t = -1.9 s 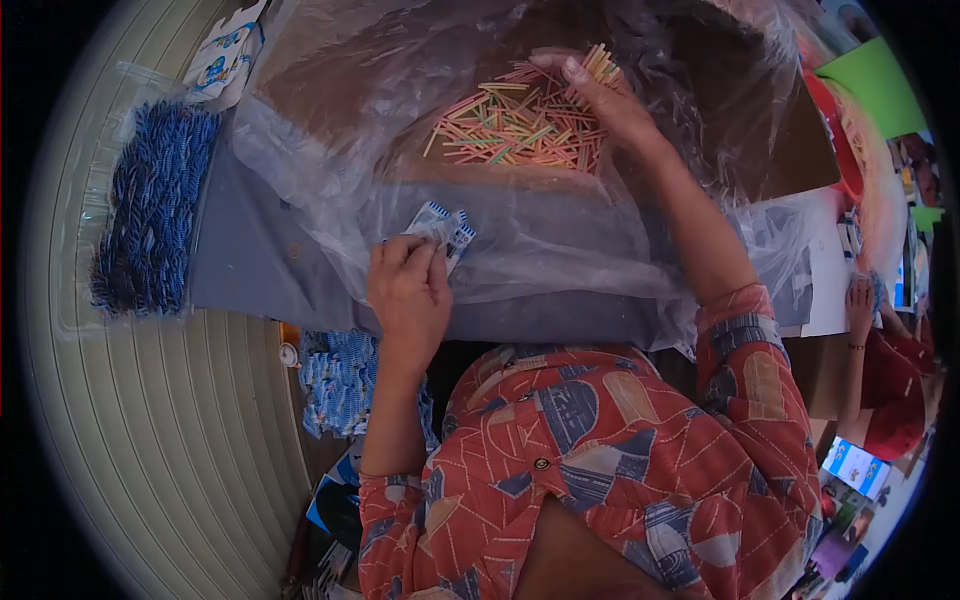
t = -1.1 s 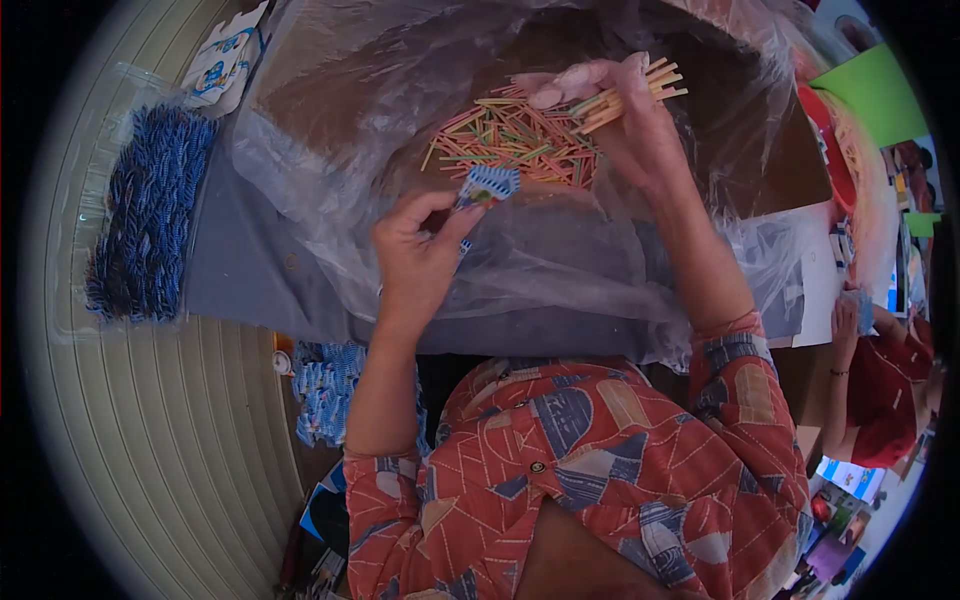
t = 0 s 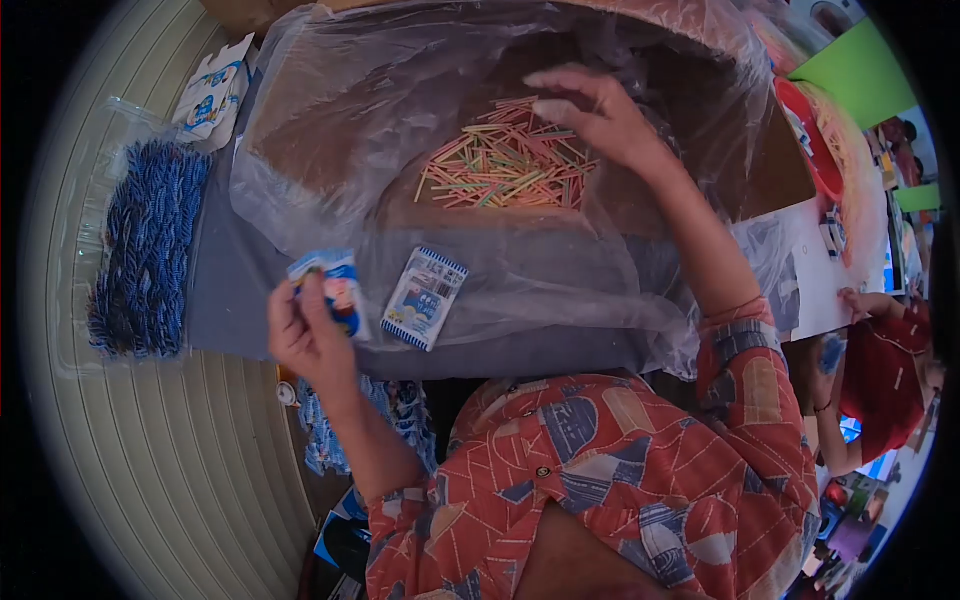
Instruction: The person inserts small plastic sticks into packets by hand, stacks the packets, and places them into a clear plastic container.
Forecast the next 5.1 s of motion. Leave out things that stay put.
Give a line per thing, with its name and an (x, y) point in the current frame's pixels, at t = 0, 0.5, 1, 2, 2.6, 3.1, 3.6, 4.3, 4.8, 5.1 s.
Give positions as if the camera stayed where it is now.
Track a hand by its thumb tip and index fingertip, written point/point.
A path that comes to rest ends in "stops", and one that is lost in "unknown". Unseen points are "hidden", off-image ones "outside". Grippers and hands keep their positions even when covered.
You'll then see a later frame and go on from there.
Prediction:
blue and white packet: (333, 294) (304, 309) stops
blue and white packet: (425, 297) (425, 297) (425, 288) (423, 284) (531, 151) (537, 129) (481, 159) (503, 170) (520, 157) (512, 174)
pale yellow plastic stick: hidden hidden hidden hidden hidden hidden hidden (534, 99) (522, 128) (505, 158)
left hand: (309, 281)/(310, 268) (449, 316)/(427, 292) (444, 309)/(441, 298) (425, 306)/(425, 295) (531, 169)/(522, 159) (543, 156)/(537, 138) (484, 183)/(475, 166) (498, 192)/(488, 172) (527, 180)/(518, 161) (525, 185)/(518, 164)
right hand: (539, 110)/(530, 81) (502, 134)/(507, 117) (518, 162)/(526, 150) (560, 92)/(550, 104) (603, 49)/(527, 79) (579, 64)/(510, 82) (554, 105)/(540, 98) (567, 114)/(564, 111) (559, 143)/(554, 122) (544, 168)/(540, 149)

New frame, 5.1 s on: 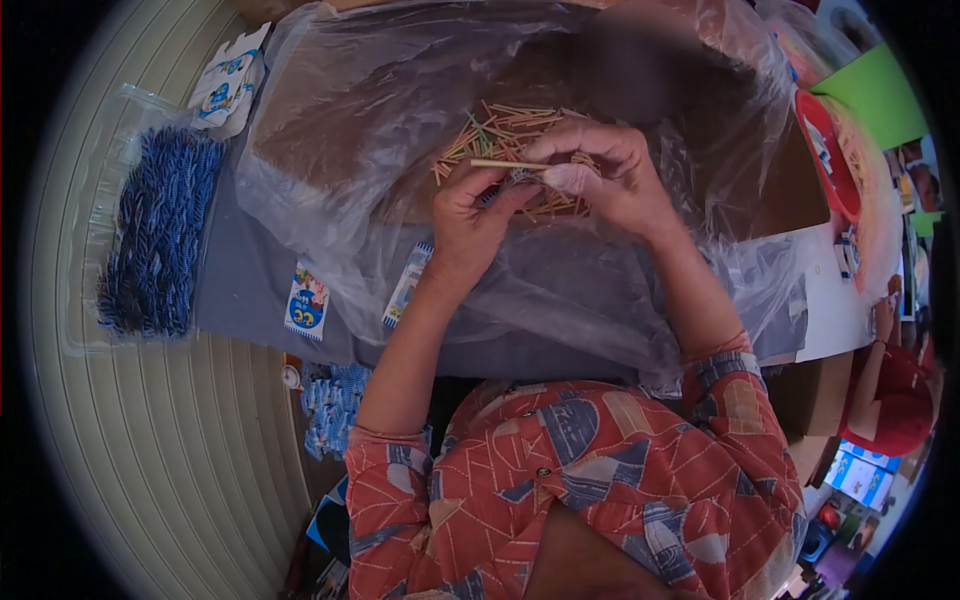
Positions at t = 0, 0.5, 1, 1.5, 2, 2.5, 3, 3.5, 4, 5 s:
blue and white packet: (514, 180) (511, 143) (323, 289) (308, 294) stops
blue and white packet: (410, 286) (410, 286) (410, 286) (410, 286) (429, 287) (426, 284) (420, 289) (513, 201) (548, 170) (327, 287)
bunch of colored plastic sticks: hidden hidden hidden hidden (615, 118) (586, 163) (574, 169) (610, 144) (630, 132) hidden
pale yellow plastic stick: (509, 163) (469, 268) stops
left hand: (530, 190)/(524, 168) (505, 145)/(505, 141) (311, 284)/(322, 278) (418, 305)/(405, 286) (448, 309)/(443, 292) (434, 306)/(430, 290) (421, 314)/(420, 294) (509, 223)/(498, 213) (542, 196)/(537, 176) (324, 290)/(322, 280)
right hand: (545, 177)/(541, 157) (540, 96)/(535, 75) (584, 176)/(572, 126) (579, 167)/(576, 155) (572, 115)/(573, 117) (559, 169)/(564, 156) (550, 165)/(538, 148) (612, 111)/(521, 101) (630, 102)/(539, 104) (546, 193)/(530, 135)

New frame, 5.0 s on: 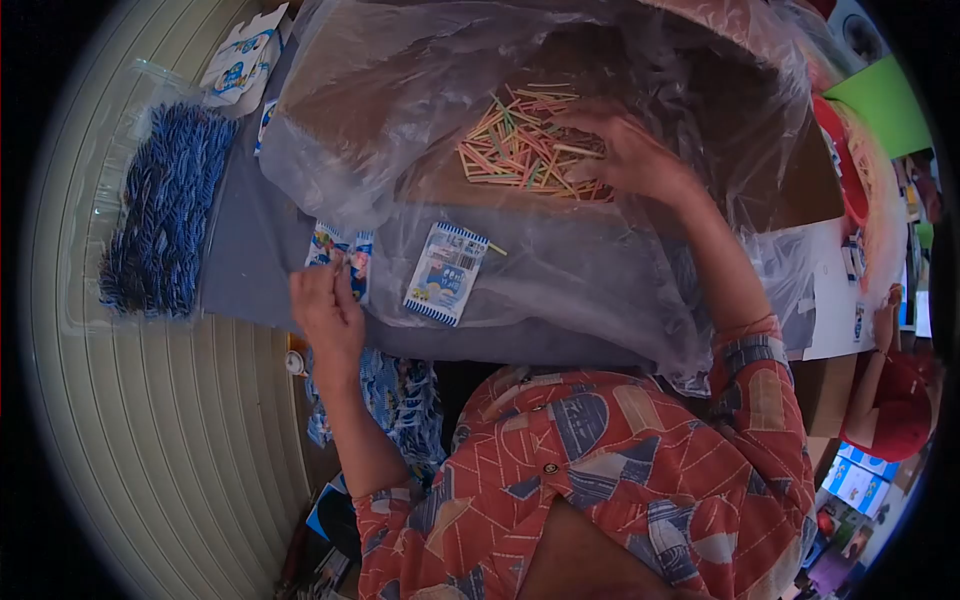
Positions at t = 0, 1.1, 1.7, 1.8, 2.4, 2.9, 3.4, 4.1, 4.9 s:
blue and white packet: (446, 273) (458, 258) (477, 268) (479, 273) (459, 263) (492, 208) (538, 158) (361, 272) (346, 273)
bunch of colored plastic sticks: hidden hidden (639, 98) (602, 117) (679, 125) (575, 139) (572, 111) hidden hidden
left hand: (341, 266)/(339, 256) (471, 280)/(463, 262) (490, 279)/(483, 262) (508, 269)/(504, 252) (451, 283)/(448, 280) (498, 225)/(489, 210) (548, 180)/(544, 159) (351, 272)/(352, 258) (436, 202)/(421, 147)
right hand: (572, 176)/(558, 118) (538, 138)/(530, 95) (620, 96)/(624, 114) (594, 131)/(597, 135) (667, 98)/(623, 118) (572, 92)/(495, 151) (532, 108)/(493, 121) (548, 128)/(543, 104) (484, 161)/(487, 141)

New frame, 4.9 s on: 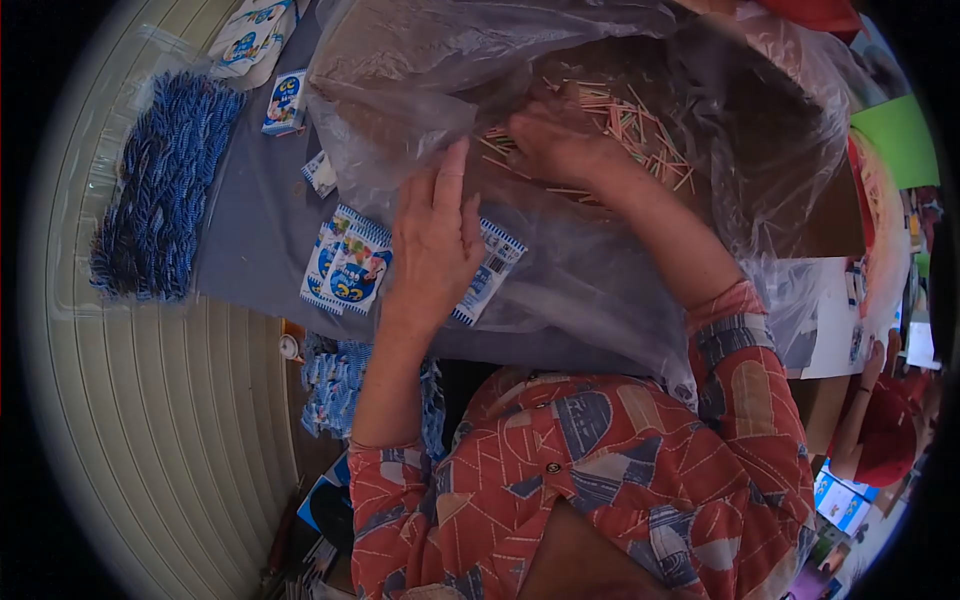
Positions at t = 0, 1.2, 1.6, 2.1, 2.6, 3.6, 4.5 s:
blue and white packet: (485, 273) (476, 262) (475, 262) (482, 260) (485, 260) (604, 218) (543, 254)
bunch of colored plastic sticks: hidden hidden hidden (632, 106) (711, 143) (730, 193) hidden
left hand: (471, 199)/(463, 138) (493, 293)/(484, 271) (489, 291)/(484, 275) (483, 285)/(477, 271) (481, 286)/(478, 267) (594, 241)/(585, 222) (528, 270)/(536, 249)
right hand: (516, 157)/(519, 136) (518, 151)/(502, 135) (613, 120)/(610, 106) (628, 114)/(624, 100) (667, 130)/(672, 107) (772, 166)/(664, 135) (601, 221)/(541, 145)

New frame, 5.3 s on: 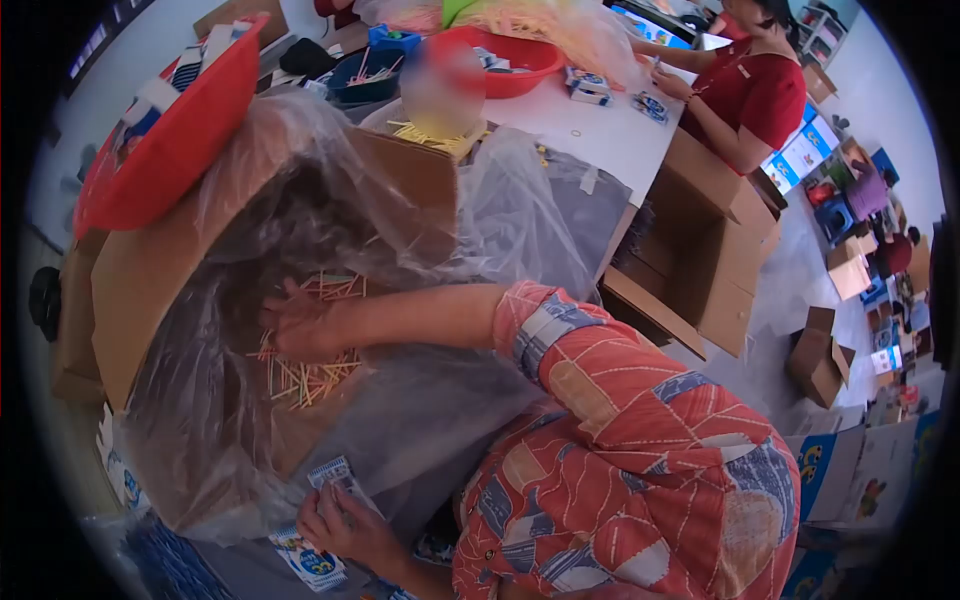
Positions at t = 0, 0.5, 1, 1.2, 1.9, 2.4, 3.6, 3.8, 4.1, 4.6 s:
blue and white packet: (339, 487) (339, 487) (340, 484) (336, 484) (339, 483) (332, 489) (315, 402) (327, 383) (321, 378) (340, 413)
bunch of colored plastic sticks: hidden hidden hidden hidden hidden (287, 294) (283, 365) (293, 352) (302, 341) hidden
left hand: (334, 492)/(327, 488) (356, 485)/(331, 490) (349, 499)/(336, 493) (348, 495)/(333, 492) (352, 495)/(337, 487) (349, 501)/(332, 495) (321, 421)/(306, 415) (330, 404)/(314, 396) (328, 393)/(308, 383) (343, 435)/(328, 425)
right hand: (286, 337)/(274, 314) (321, 348)/(293, 322) (310, 323)/(294, 292) (342, 355)/(280, 311) (308, 336)/(305, 327) (281, 311)/(275, 303) (259, 376)/(246, 402) (269, 363)/(259, 394) (281, 377)/(268, 378) (251, 383)/(246, 388)

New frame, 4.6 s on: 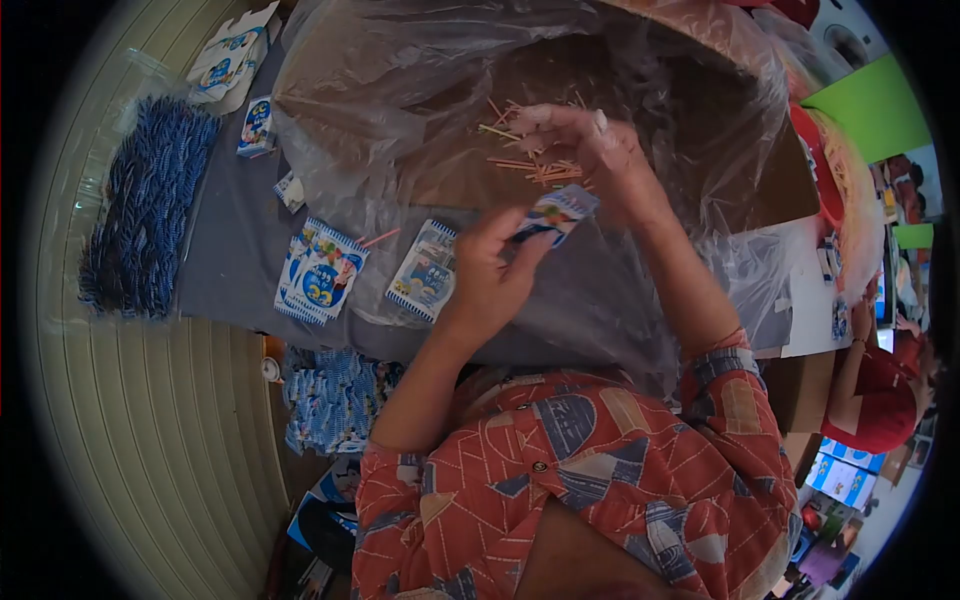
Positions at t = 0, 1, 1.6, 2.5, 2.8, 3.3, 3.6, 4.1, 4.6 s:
blue and white packet: (550, 219) (333, 294) stops
blue and white packet: (427, 270) (427, 270) (427, 270) (427, 270) (427, 270) (447, 258) (437, 261) (443, 250) (430, 258)
left hand: (544, 236)/(543, 215) (571, 284)/(568, 275) (562, 321)/(564, 311) (558, 331)/(561, 315) (476, 295)/(455, 259) (455, 293)/(444, 275) (456, 294)/(450, 282) (450, 287)/(449, 264) (438, 288)/(432, 267)
right hand: (589, 118)/(531, 110) (660, 85)/(655, 66) (572, 195)/(551, 153) (559, 174)/(544, 129) (560, 189)/(550, 146) (566, 160)/(563, 135) (531, 157)/(525, 115) (544, 153)/(518, 118) (563, 108)/(558, 95)

